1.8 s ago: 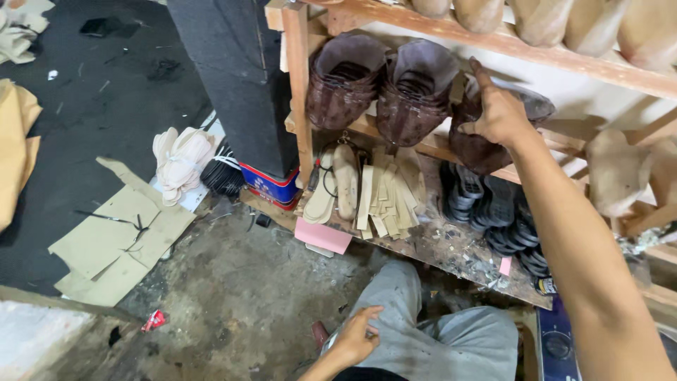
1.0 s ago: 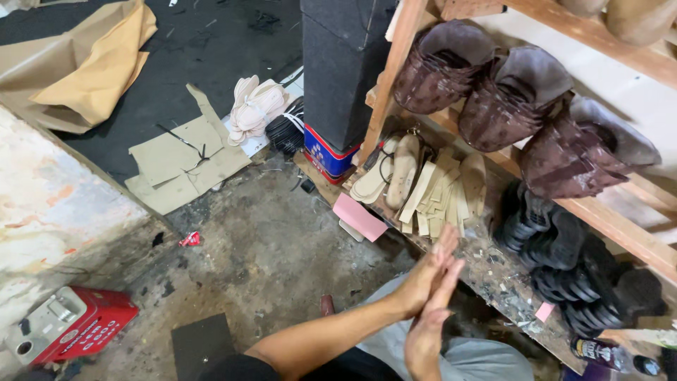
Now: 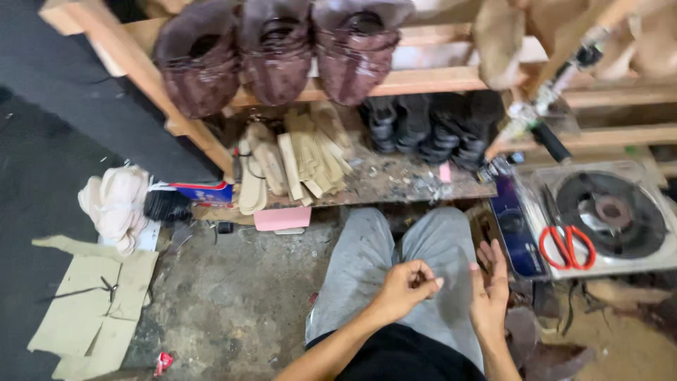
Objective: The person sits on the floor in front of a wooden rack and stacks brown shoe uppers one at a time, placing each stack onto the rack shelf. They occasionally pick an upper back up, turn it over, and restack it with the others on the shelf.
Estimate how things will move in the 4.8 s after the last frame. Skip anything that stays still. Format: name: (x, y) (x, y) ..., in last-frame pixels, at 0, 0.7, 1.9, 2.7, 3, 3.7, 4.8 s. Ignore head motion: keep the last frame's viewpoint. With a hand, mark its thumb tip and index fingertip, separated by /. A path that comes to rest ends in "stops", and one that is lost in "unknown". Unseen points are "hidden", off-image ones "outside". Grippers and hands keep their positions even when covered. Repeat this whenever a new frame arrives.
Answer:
brown shoe upper: hidden (528, 346) (527, 352) (476, 267) (481, 247) (456, 228) (446, 283)
brown shoe upper: hidden hidden (621, 306) (621, 306) (603, 309) (564, 292) (568, 344)
brown shoe upper: hidden hidden (533, 346) (533, 346) (533, 346) (533, 346) (511, 357)
left hand: (441, 283)/(435, 285) (527, 319)/(527, 331) (512, 361)/(509, 339) (401, 267)/(407, 274) (406, 256)/(406, 263) (389, 246)/(390, 255) (391, 286)/(402, 284)
right hand: (475, 265)/(497, 242) (523, 362)/(547, 354) (534, 374)/(531, 365) (491, 362)/(500, 349) (469, 318)/(485, 304) (482, 345)/(496, 328) (497, 369)/(537, 361)

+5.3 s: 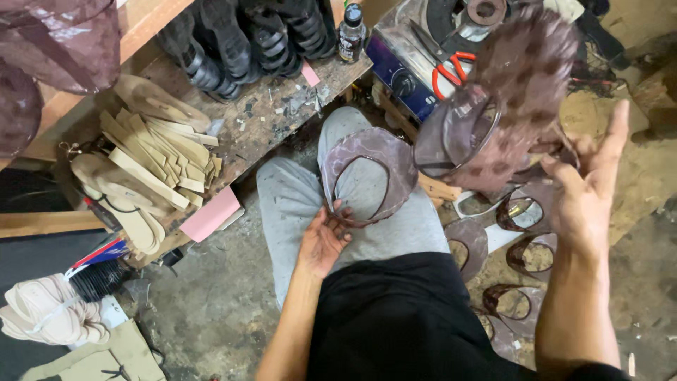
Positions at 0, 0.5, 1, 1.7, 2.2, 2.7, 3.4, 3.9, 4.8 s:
brown shoe upper: (370, 176) (341, 181) (341, 181) (341, 181) (341, 181) (341, 181) (341, 181) (341, 181) (351, 174)
brown shoe upper: (524, 95) (406, 57) (451, 179) (322, 108) (274, 133) (275, 159) (334, 172) (310, 171) (351, 167)
brown shoe upper: (460, 132) (382, 72) (211, 177) (219, 187) (241, 193) (248, 197) (166, 262) (259, 191) (352, 159)
left hand: (321, 212)/(338, 205) (304, 198)/(247, 170) (101, 207)/(102, 194) (199, 237)/(199, 202) (221, 223)/(228, 175) (221, 229)/(228, 183) (121, 308)/(126, 272) (237, 230)/(243, 196) (315, 214)/(321, 214)
right hand: (543, 164)/(609, 102) (448, 120)/(450, 47) (520, 114)/(494, 57) (387, 126)/(374, 89) (335, 153)/(325, 128) (315, 152)/(328, 64) (325, 218)/(301, 180) (303, 233)/(299, 142) (326, 204)/(314, 164)

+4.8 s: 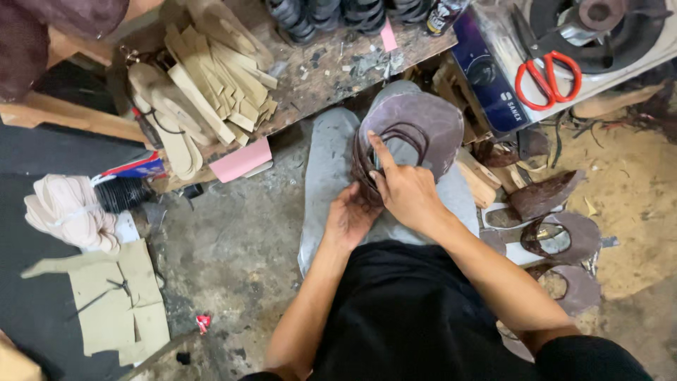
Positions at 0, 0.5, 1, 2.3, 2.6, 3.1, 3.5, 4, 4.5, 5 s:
brown shoe upper: (402, 153) (412, 153) (409, 26) outside outside outside outside hidden hidden hidden
brown shoe upper: (408, 146) (421, 145) (416, 5) outside outside outside outside hidden hidden hidden
brown shoe upper: (413, 138) (424, 137) outside outside outside outside outside hidden hidden hidden
brown shoe upper: (545, 195) (545, 195) (545, 195) (545, 195) (545, 195) (545, 195) (545, 195) (545, 195) (572, 198) (507, 214)
left hand: (355, 184)/(361, 186) (366, 179)/(386, 170) (331, 78)/(365, 52) (396, 80)/outside (500, 231)/(509, 126) (495, 223)/(508, 146) (480, 153)/(481, 105) (475, 229)/(486, 206) (493, 231)/(500, 218) (526, 213)/(516, 193)
right hand: (375, 176)/(377, 132) (401, 172)/(414, 130) (608, 126)/(640, 89) (437, 219)/(452, 117) (630, 144)/(641, 9) (645, 166)/outside (511, 218)/(550, 140) (520, 206)/(557, 195) (562, 207)/(620, 215) (548, 214)/(572, 198)

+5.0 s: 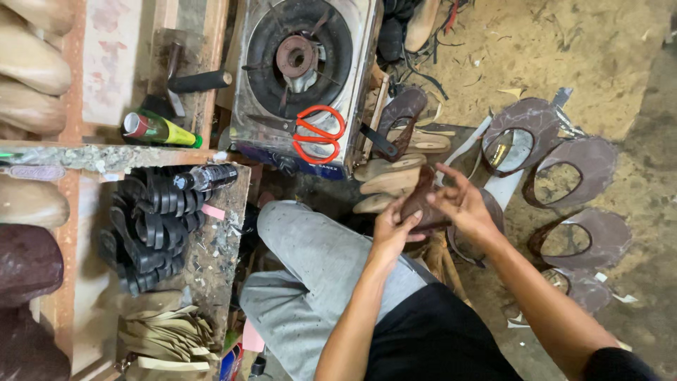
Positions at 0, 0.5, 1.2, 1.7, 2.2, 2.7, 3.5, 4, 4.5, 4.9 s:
brown shoe upper: (425, 201) (354, 241) (321, 253) (322, 263) (329, 266) (334, 258) (333, 260) (356, 277) (349, 256) (349, 259)
brown shoe upper: (400, 119) (401, 112) (436, 131) (327, 235) (330, 251) (338, 243) hidden hidden hidden hidden
brown shoe upper: (521, 134) (521, 134) (521, 134) (521, 134) (520, 136) (479, 128) (335, 240) (360, 265) (352, 244) (354, 241)
brown shoe upper: (571, 171) (571, 171) (571, 171) (571, 171) (571, 171) (571, 171) (571, 171) (571, 171) (564, 174) (548, 128)
left hand: (419, 209)/(404, 190) (320, 288)/(331, 276) (295, 309)/(305, 293) (289, 312)/(302, 293) (297, 319)/(304, 305) (308, 308)/(314, 290) (302, 313)/(314, 295) (313, 331)/(323, 321) (319, 313)/(328, 294) (317, 313)/(329, 290)
right hand: (435, 190)/(443, 153) (380, 161)/(379, 134) (410, 210)/(421, 201) (305, 327)/(292, 309) (453, 161)/(483, 127) (477, 147)/(481, 132) (290, 322)/(289, 298) (461, 173)/(476, 159) (525, 186)/(534, 182) (549, 142)/(582, 127)

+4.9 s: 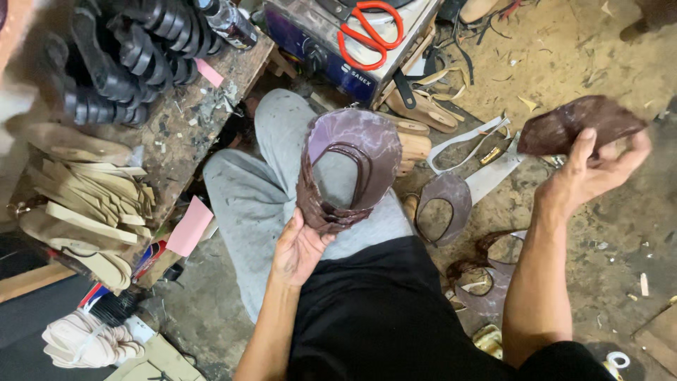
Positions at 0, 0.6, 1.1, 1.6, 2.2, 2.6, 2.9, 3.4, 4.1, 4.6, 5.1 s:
brown shoe upper: (347, 175) (331, 176) (330, 183) (330, 185) (339, 181) (331, 175) (317, 179) (311, 178) (334, 182) (334, 176) (324, 176)
brown shoe upper: (580, 125) (330, 164) (336, 172) (337, 176) (344, 172) hidden hidden hidden hidden hidden hidden
brown shoe upper: (443, 207) (443, 207) (443, 207) (443, 208) (471, 80) (326, 164) (323, 169) (317, 169) (340, 171) hidden hidden
brown shoe upper: (505, 249) (505, 249) (505, 249) (505, 249) (505, 249) (505, 249) (505, 249) (520, 259) (557, 121) (330, 165) (332, 169)
left hand: (296, 212)/(315, 196) (289, 224)/(303, 207) (274, 228)/(290, 213) (274, 226)/(293, 216) (288, 217)/(309, 213) (286, 216)/(307, 205) (263, 220)/(284, 203) (260, 227)/(273, 216) (286, 218)/(306, 205) (286, 212)/(306, 199) (275, 227)/(294, 206)
right hand: (584, 132)/(619, 128) (290, 201)/(291, 184) (469, 128)/(465, 133) (422, 237)/(429, 235) (464, 128)/(475, 118) (292, 207)/(300, 193) (431, 158)/(432, 149) (467, 258)/(497, 251) (522, 157)/(538, 147) (312, 190)/(313, 183) (499, 224)/(493, 226)

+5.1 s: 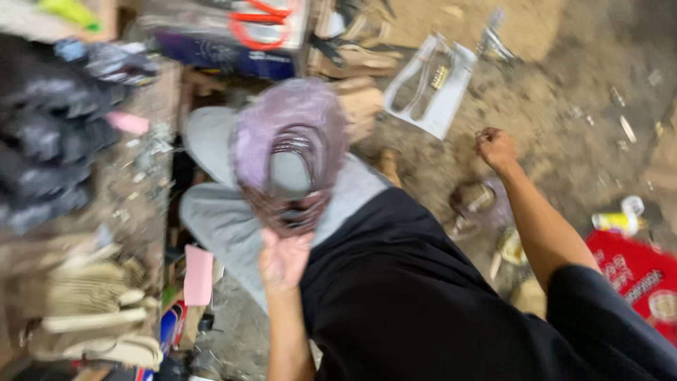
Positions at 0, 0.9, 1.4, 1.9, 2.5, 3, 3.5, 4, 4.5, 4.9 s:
brown shoe upper: (290, 161) (304, 159) (299, 166) (300, 161) (295, 165) (295, 167) (308, 156) (281, 184) (287, 201) (234, 245)
brown shoe upper: (292, 148) (313, 140) (291, 157) hidden hidden hidden hidden hidden hidden hidden
brown shoe upper: (482, 203) (488, 122) outside (297, 143) (301, 151) (301, 152) (314, 148) (294, 176) (300, 199) (249, 242)
white cutout scrap: hidden (475, 188) (433, 112) stops
left hand: (267, 230)/(276, 202) (282, 224)/(289, 203) (278, 223)/(280, 195) (275, 221)/(277, 196) (261, 216)/(271, 192) (262, 218)/(272, 194) (257, 213)/(274, 201) (229, 226)/(245, 198) (228, 239)/(258, 218) (212, 243)/(232, 239)
right hand: (476, 130)/(472, 135) (502, 107)/(509, 108) (412, 50)/(418, 49) (291, 193)/(306, 195) (270, 130)/(229, 111) (257, 134)/(211, 99) (351, 93)/(362, 66) (300, 141)/(282, 100) (292, 208)/(249, 111) (283, 221)/(240, 161)

